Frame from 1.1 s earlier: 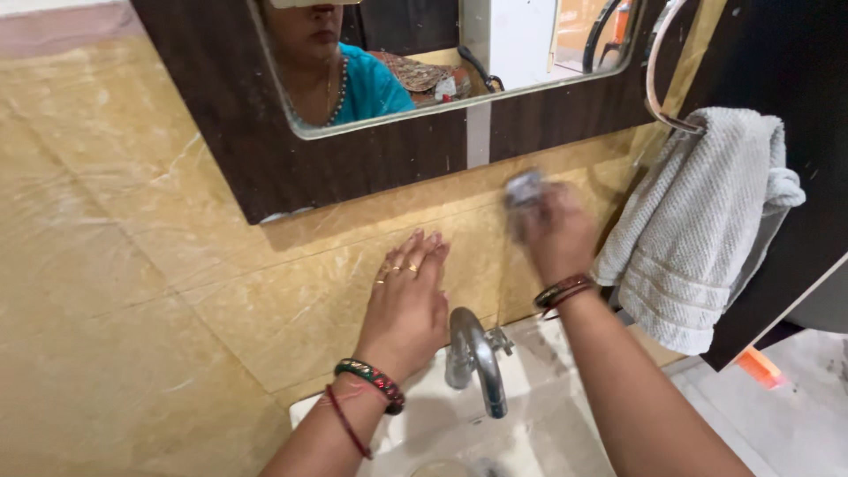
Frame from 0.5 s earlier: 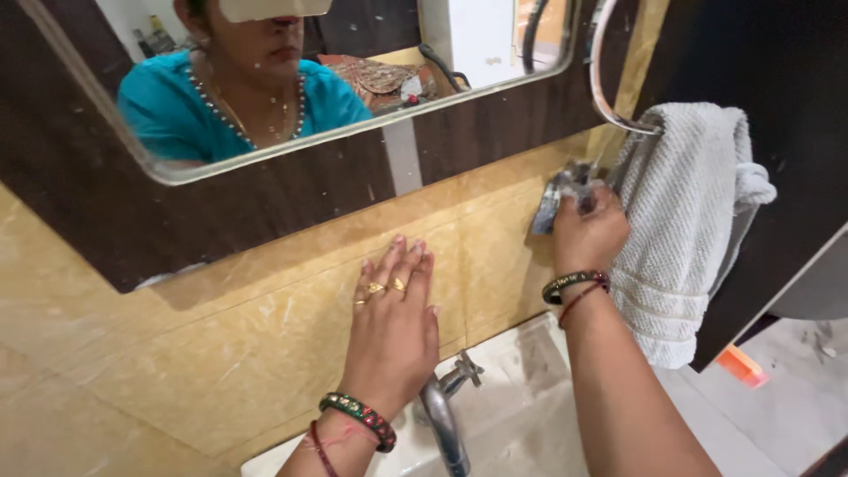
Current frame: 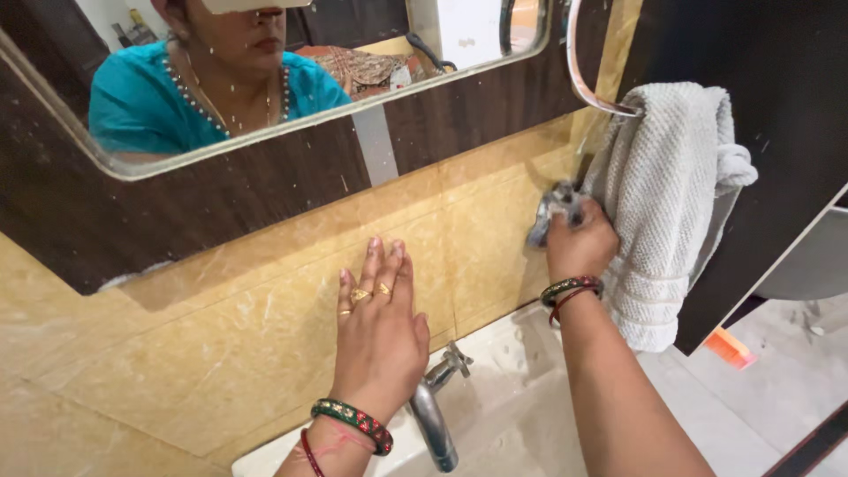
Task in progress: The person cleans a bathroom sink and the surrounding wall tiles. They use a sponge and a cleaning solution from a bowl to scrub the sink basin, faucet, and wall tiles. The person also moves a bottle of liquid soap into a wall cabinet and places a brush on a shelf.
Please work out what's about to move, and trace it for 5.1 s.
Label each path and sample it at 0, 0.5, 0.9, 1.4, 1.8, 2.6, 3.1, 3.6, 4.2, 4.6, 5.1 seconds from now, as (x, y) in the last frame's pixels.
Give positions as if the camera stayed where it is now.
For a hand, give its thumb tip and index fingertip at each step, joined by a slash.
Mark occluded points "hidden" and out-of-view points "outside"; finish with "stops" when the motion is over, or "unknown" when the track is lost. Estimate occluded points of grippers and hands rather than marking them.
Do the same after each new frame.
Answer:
blue-grey soapy scrub pad: (556, 211) (493, 235) (466, 311) (453, 343) (402, 380) (402, 399) (437, 214) (430, 231) (374, 272) (316, 309) (283, 338)
left hand: (419, 322)/(403, 256) (421, 323)/(400, 270) (408, 331)/(395, 292) (387, 378)/(387, 345) (360, 398)/(366, 367) (355, 411)/(363, 384) (384, 412)/(386, 394) (386, 378)/(404, 374) (389, 371)/(406, 364) (342, 397)/(354, 380) (343, 406)/(313, 379)
right hand: (551, 213)/(563, 205) (498, 244)/(504, 232) (480, 320)/(477, 314) (466, 349)/(446, 328) (415, 416)/(407, 411) (391, 414)/(392, 388) (447, 248)/(447, 224) (449, 260)/(440, 259) (414, 297)/(390, 297) (367, 329)/(329, 329) (343, 336)/(300, 353)

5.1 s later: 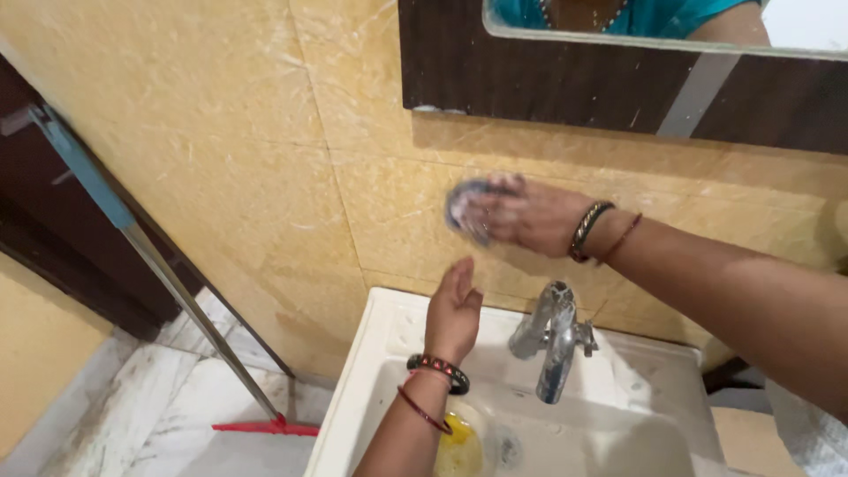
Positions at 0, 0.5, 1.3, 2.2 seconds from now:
blue-grey soapy scrub pad: (472, 209) (464, 275) hidden (509, 319)
left hand: (476, 289)/(466, 255) (464, 289)/(448, 272) (508, 326)/(519, 324) (512, 325)/(518, 305)
right hand: (513, 239)/(476, 228) (465, 246)/(452, 231) (606, 411)/(609, 390) (548, 343)/(550, 327)

